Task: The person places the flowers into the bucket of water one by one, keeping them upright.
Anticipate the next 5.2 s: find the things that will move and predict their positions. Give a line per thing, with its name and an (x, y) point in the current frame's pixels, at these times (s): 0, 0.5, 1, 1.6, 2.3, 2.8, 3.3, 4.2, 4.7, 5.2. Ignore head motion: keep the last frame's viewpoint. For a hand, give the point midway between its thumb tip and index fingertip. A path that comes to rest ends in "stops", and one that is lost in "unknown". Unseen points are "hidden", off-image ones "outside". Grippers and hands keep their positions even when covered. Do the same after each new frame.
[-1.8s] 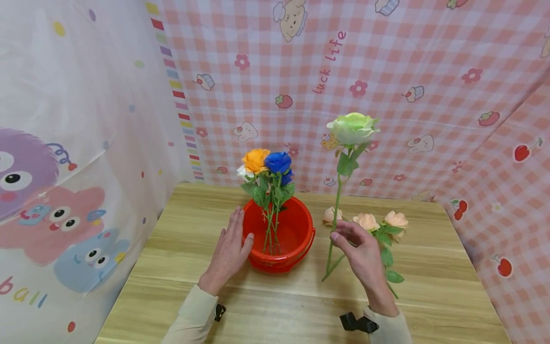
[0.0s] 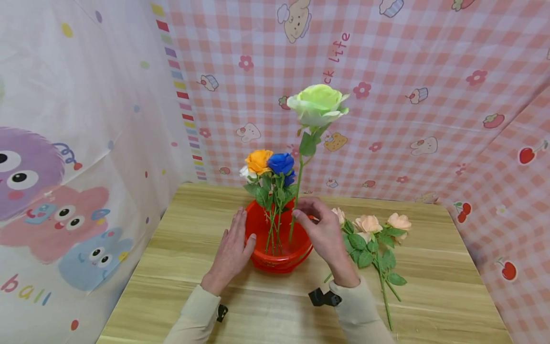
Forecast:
light green rose: (303, 161) (288, 178) (275, 186) (266, 191) (264, 194) (262, 195) (247, 197) stops
right hand: (292, 206) (280, 217) (275, 220) (271, 226) (269, 228) (268, 229) (266, 227) (283, 218) (300, 220) (320, 225)

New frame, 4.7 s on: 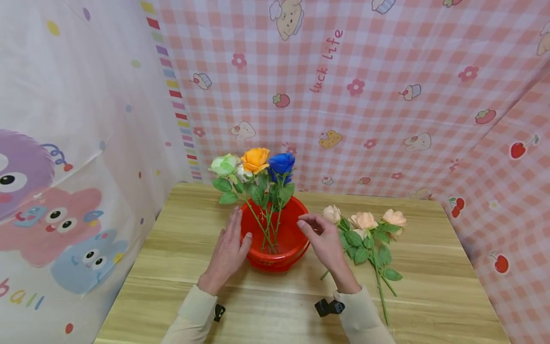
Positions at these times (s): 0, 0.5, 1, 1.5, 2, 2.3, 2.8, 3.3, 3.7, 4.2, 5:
right hand: (296, 218) (316, 223) (335, 230) (359, 237) (375, 245) (381, 253) (382, 265) (378, 272) (373, 274) (370, 274) (368, 274)

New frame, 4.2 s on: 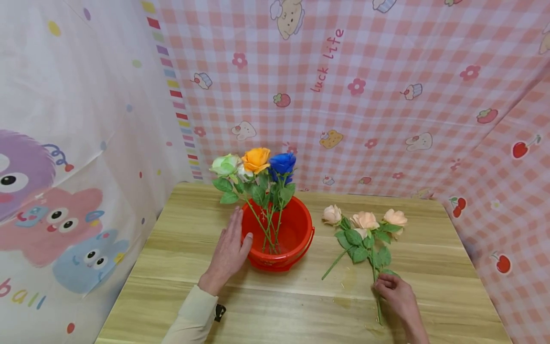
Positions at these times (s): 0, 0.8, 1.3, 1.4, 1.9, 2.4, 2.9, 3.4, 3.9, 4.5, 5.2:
peach rose with bud: (371, 255) (370, 255) (368, 256) (367, 256) (365, 253) (370, 245) (374, 233) (375, 224) (370, 214) (360, 203) (336, 186)
right hand: (371, 274) (369, 274) (365, 275) (365, 275) (362, 273) (365, 266) (365, 257) (363, 251) (357, 244) (348, 233) (327, 219)

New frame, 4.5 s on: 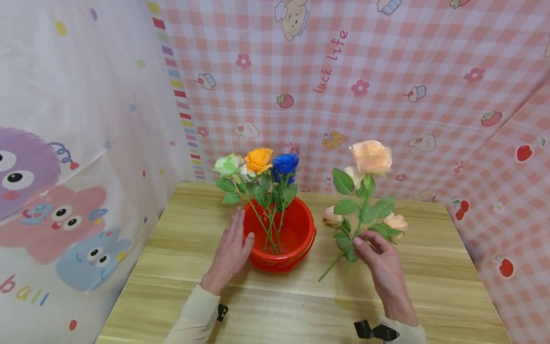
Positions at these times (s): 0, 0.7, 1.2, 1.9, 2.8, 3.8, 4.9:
peach rose with bud: (363, 204) (339, 187) (326, 180) (297, 177) (274, 191) (265, 199) (260, 204)
right hand: (350, 235) (329, 220) (316, 213) (293, 207) (275, 218) (269, 222) (268, 227)

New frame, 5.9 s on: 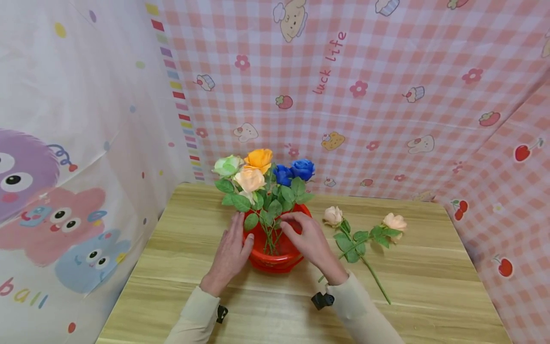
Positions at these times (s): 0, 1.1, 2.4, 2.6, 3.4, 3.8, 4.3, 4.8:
right hand: (279, 218) (316, 229) (344, 240) (344, 244) (345, 252) (347, 253) (346, 250) (346, 248)

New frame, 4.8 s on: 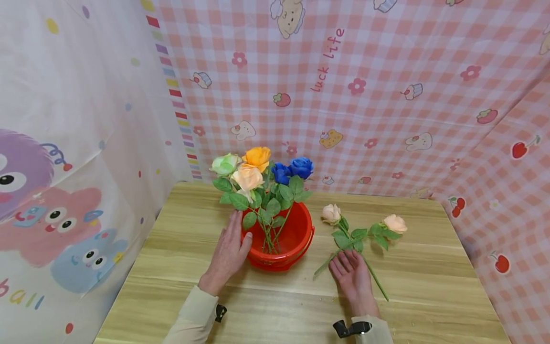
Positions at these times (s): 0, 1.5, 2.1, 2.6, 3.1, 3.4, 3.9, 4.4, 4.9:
peach rose: (363, 237) (373, 240) (380, 227) (387, 211) (388, 200) (386, 191) (382, 184) (373, 174) (357, 165)
right hand: (345, 246) (352, 236) (358, 231) (360, 223) (359, 218) (355, 214) (350, 210) (342, 203) (327, 198)

